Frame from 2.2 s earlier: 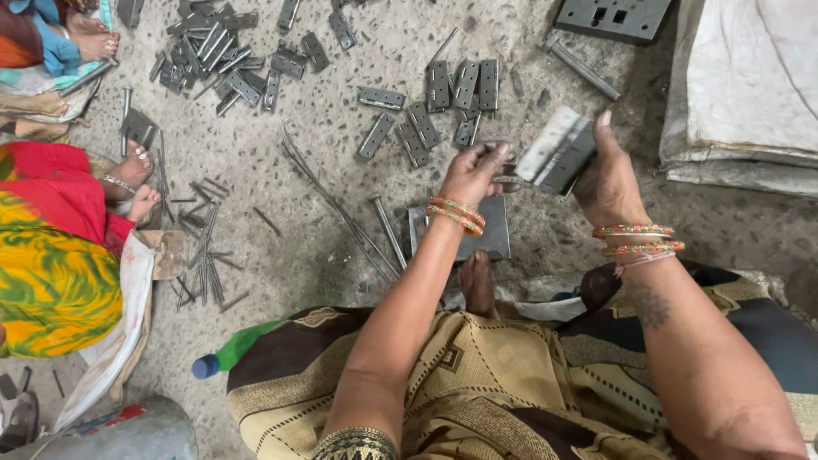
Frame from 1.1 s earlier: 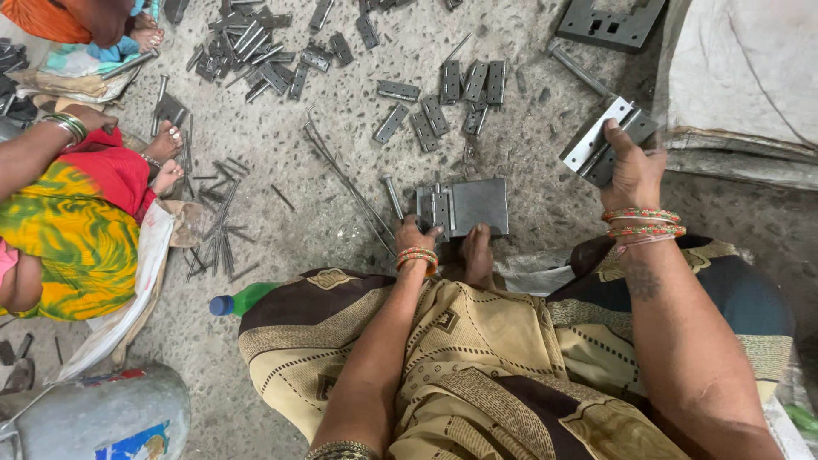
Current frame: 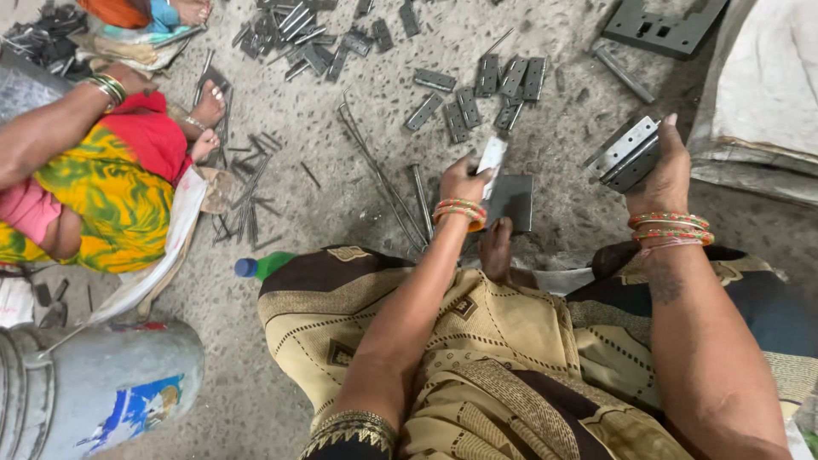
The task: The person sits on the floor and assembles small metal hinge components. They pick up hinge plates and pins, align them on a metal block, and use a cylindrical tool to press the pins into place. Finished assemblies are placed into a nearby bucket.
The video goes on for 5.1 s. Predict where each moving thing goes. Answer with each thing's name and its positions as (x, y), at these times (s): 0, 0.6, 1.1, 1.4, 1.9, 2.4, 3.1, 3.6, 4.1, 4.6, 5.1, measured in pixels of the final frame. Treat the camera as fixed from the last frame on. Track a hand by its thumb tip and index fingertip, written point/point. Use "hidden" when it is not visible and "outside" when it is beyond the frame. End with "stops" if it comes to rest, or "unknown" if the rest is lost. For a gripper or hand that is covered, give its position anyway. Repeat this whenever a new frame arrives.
stack of steel hinges: (628, 155) (662, 141) (665, 149) (651, 155) (606, 158) (556, 179) (515, 202) (519, 186) (523, 183) (522, 187) (512, 192)
long steel bolt: (422, 199) (422, 199) (422, 199) (422, 199) (422, 199) (422, 199) (422, 199) (422, 199) (422, 199) (411, 191) (402, 130)
steel hinge: (450, 199) (449, 200) (439, 200) (437, 206) (596, 147) hidden hidden hidden hidden hidden hidden
left hand: (493, 170)/(481, 163) (455, 200)/(430, 191) (452, 215)/(427, 204) (436, 203)/(430, 206) (570, 147)/(566, 143) (557, 196)/(532, 172) (509, 215)/(497, 183) (464, 207)/(454, 196) (448, 223)/(436, 218) (428, 211)/(426, 219) (416, 183)/(421, 185)
right hand: (672, 112)/(646, 119) (658, 129)/(677, 120) (663, 136)/(680, 129) (656, 133)/(668, 130) (649, 124)/(614, 139) (548, 166)/(550, 167) (501, 211)/(500, 189) (505, 197)/(507, 174) (514, 197)/(520, 173) (511, 199)/(514, 178) (507, 206)/(509, 181)

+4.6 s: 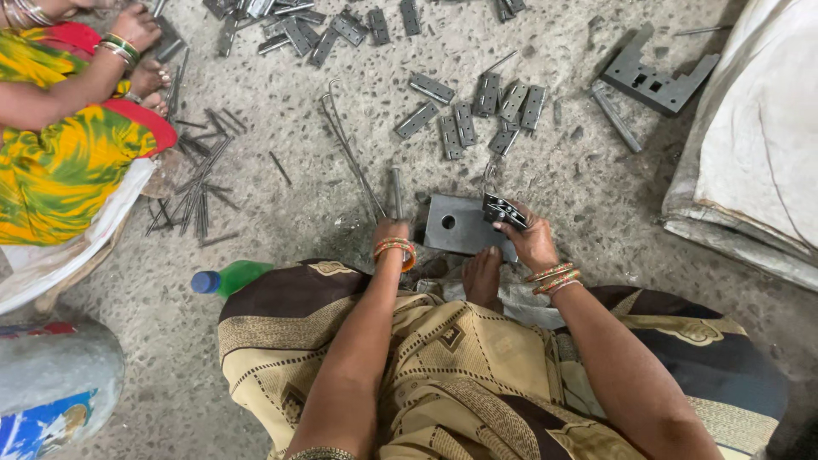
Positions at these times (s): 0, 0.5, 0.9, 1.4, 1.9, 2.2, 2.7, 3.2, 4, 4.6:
long steel bolt: (397, 204) (419, 152) (489, 212) (490, 213) (499, 216) (505, 197) (513, 198) (508, 203) (484, 214) (481, 213)
left hand: (402, 221)/(398, 227) (406, 198)/(408, 199) (456, 234)/(452, 226) (459, 237)/(455, 225) (465, 241)/(462, 228) (462, 239)/(459, 220) (467, 242)/(465, 223) (469, 239)/(467, 220) (456, 237)/(454, 221) (458, 239)/(454, 223)

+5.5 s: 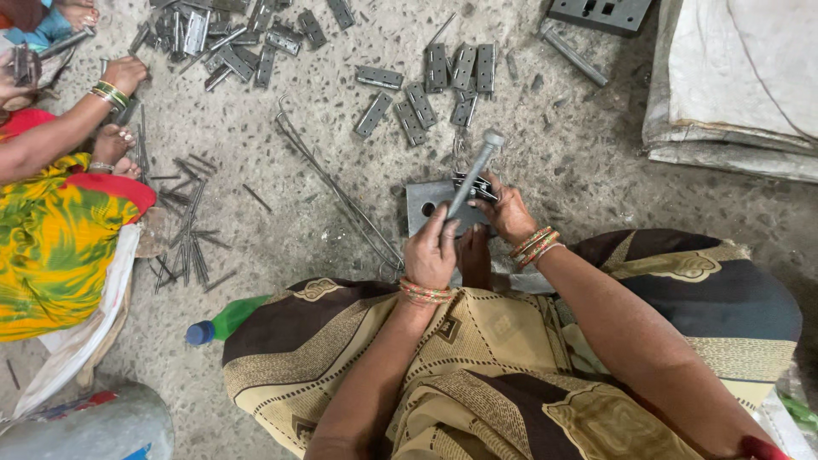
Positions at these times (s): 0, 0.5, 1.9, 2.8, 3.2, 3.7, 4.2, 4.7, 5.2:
stack of steel hinges: (477, 188) (477, 188) (480, 192) (488, 176) (543, 161) outside hidden hidden hidden
long steel bolt: (469, 180) (473, 184) (390, 198) stops
left hand: (454, 221)/(446, 204) (455, 224)/(449, 206) (417, 201)/(404, 181) (486, 184)/(470, 167) (443, 194)/(455, 188) (390, 188)/(411, 196) (393, 195)/(413, 204) (427, 203)/(445, 213) (436, 203)/(435, 206)
right hand: (473, 201)/(471, 173) (472, 200)/(473, 174) (474, 206)/(479, 176) (501, 155)/(491, 176) (572, 143)/(542, 153) outside outside (603, 120)/(592, 113) (529, 150)/(523, 150)

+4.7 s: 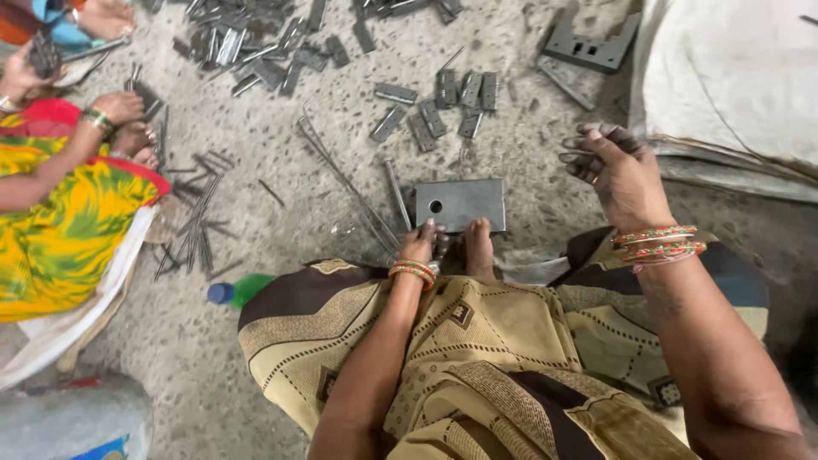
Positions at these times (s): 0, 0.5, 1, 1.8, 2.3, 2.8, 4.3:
steel hinge: (421, 133) (421, 133) (421, 133) (419, 141) (408, 158) (437, 181) (487, 191)
left hand: (431, 213)/(447, 225) (439, 215)/(437, 219) (430, 169)/(410, 155) (426, 165)/(397, 139) (402, 170)/(400, 165) (426, 209)/(415, 199) (472, 211)/(466, 208)
right hand: (593, 136)/(584, 131) (526, 167)/(521, 168) (516, 174)/(508, 174) (514, 171)/(508, 171) (503, 175)/(498, 177) (496, 181)/(492, 182) (476, 197)/(475, 206)

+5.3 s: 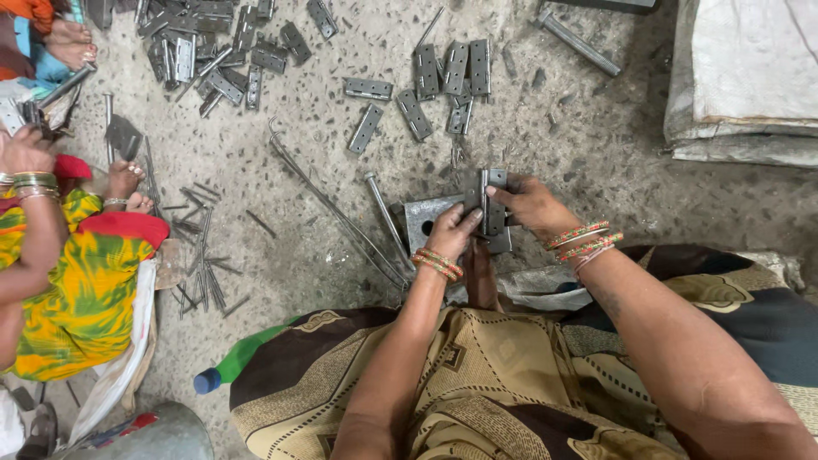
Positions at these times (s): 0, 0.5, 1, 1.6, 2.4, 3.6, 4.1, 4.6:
steel hinge: (486, 201) (516, 184) (584, 141) (553, 143) (563, 138) (648, 110) stops
steel hinge: (414, 115) (414, 115) (412, 112) (410, 172) (426, 204) (423, 168) (442, 173) (441, 179)
left hand: (483, 211)/(485, 203) (461, 198)/(456, 188) (435, 125)/(399, 104) (410, 165)/(411, 171) (433, 220)/(429, 208) (433, 179)/(420, 169) (451, 184)/(441, 181) (452, 189)/(439, 182)
right hand: (487, 188)/(483, 189) (519, 150)/(518, 153) (578, 114)/(593, 108) (536, 132)/(539, 110) (545, 129)/(547, 104) (633, 93)/(651, 70) (635, 91)/(647, 67) (637, 91)/(653, 66)

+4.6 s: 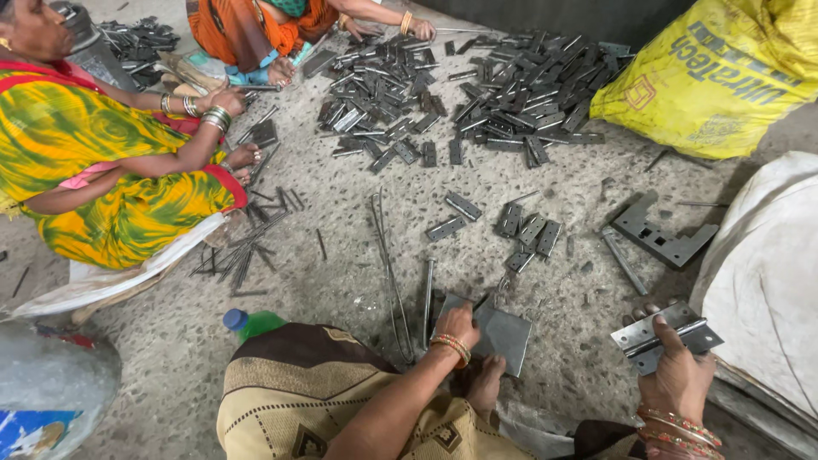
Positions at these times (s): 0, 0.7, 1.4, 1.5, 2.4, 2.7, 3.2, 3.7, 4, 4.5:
steel hinge: (477, 307) (481, 298) (484, 307) (483, 309) (485, 302) (494, 279) (488, 293) (479, 313) (467, 307) (506, 330)
left hand: (475, 322)/(467, 311) (483, 314)/(470, 303) (491, 322)/(468, 313) (485, 307)/(469, 311) (492, 299)/(476, 307) (486, 293)/(479, 291) (483, 309)/(473, 310) (478, 319)/(468, 323) (463, 306)/(456, 302) (523, 365)/(516, 338)

